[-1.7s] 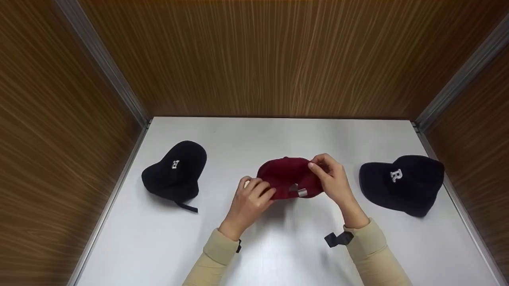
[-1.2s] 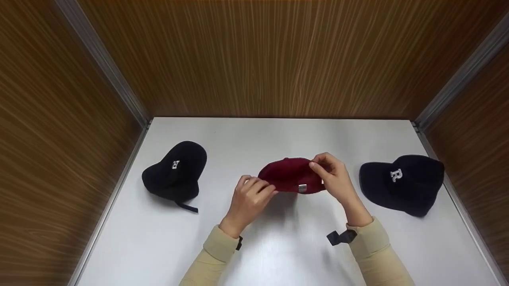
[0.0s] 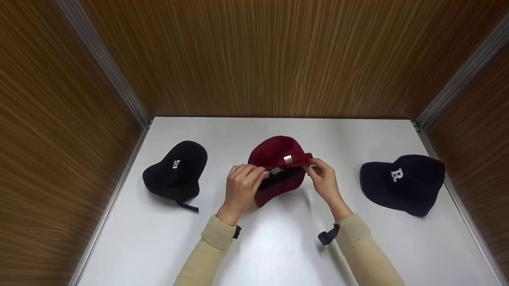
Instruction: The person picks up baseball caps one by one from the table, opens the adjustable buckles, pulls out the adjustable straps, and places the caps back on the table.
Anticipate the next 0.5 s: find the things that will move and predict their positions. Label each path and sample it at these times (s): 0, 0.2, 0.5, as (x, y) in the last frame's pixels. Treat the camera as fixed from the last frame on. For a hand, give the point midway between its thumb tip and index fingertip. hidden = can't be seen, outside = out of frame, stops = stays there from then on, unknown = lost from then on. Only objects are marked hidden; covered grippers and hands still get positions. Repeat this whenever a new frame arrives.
maroon baseball cap with white lettering: (278, 168) (279, 179) (280, 192)
right hand: (308, 163) (308, 166) (307, 177)

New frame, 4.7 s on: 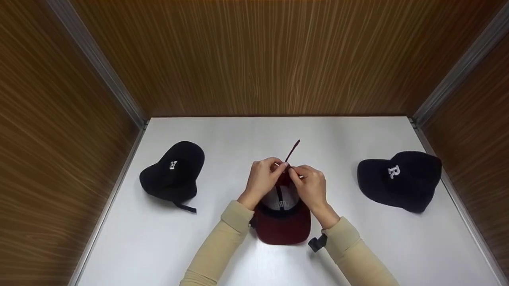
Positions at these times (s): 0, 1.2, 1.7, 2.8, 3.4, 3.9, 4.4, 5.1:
left hand: (290, 162) (284, 162) (284, 167) (276, 173) (269, 170) (270, 174) (263, 170) (264, 166)
right hand: (294, 168) (293, 169) (292, 171) (304, 165) (309, 163) (310, 162) (310, 164) (314, 178)

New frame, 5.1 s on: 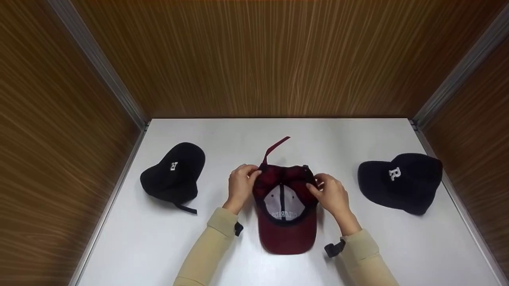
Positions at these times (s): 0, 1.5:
right hand: (315, 180) (319, 193)

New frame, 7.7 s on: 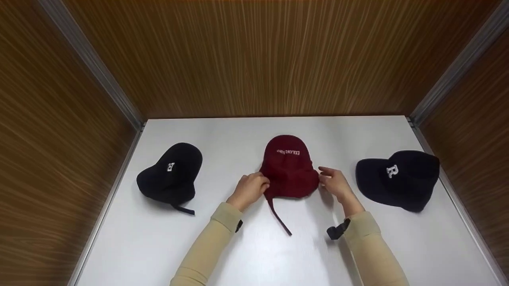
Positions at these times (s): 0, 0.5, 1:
left hand: (273, 182) (276, 198) (278, 201)
right hand: (324, 169) (300, 169) (302, 167)

